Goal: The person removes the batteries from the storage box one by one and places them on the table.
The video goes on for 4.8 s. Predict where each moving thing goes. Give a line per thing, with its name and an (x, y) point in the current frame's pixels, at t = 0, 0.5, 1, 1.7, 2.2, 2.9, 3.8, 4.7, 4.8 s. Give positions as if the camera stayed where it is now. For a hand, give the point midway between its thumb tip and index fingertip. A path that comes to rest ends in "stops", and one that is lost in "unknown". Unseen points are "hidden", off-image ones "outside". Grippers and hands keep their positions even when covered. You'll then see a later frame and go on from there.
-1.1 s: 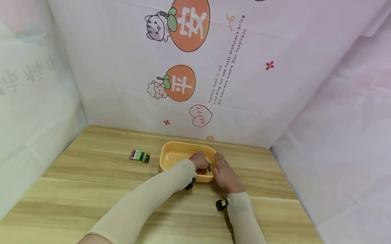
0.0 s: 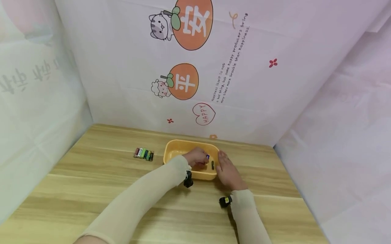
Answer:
blue and gold battery: (208, 158) (206, 157) (201, 155) (190, 150) (177, 150) (163, 147) (141, 147) (131, 149) (132, 150)
left hand: (212, 161) (211, 160) (208, 156) (195, 149) (182, 149) (168, 146) (145, 145) (136, 147) (136, 147)

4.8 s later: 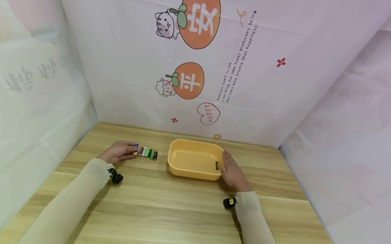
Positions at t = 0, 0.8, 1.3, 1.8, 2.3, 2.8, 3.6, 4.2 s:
left hand: (140, 146) (141, 148) (140, 147) (139, 147) (143, 141) (157, 138) (174, 141) (188, 145)

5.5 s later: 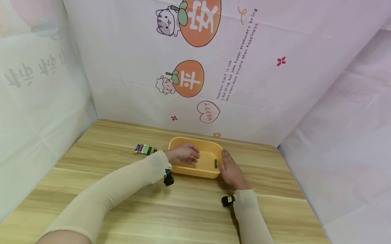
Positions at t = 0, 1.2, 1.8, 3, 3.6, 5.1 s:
black and gold battery: (216, 163) (216, 163) (216, 163) hidden (217, 164) (202, 154)
left hand: (203, 155) (213, 158) (218, 161) (225, 163) (225, 162) (209, 150)

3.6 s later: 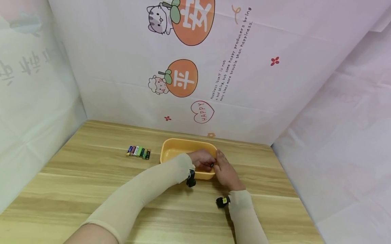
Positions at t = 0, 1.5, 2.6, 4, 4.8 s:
black and gold battery: (212, 165) (196, 155) (179, 150) (154, 147) (136, 149)
left hand: (220, 163) (203, 151) (185, 146) (160, 142) (142, 144)

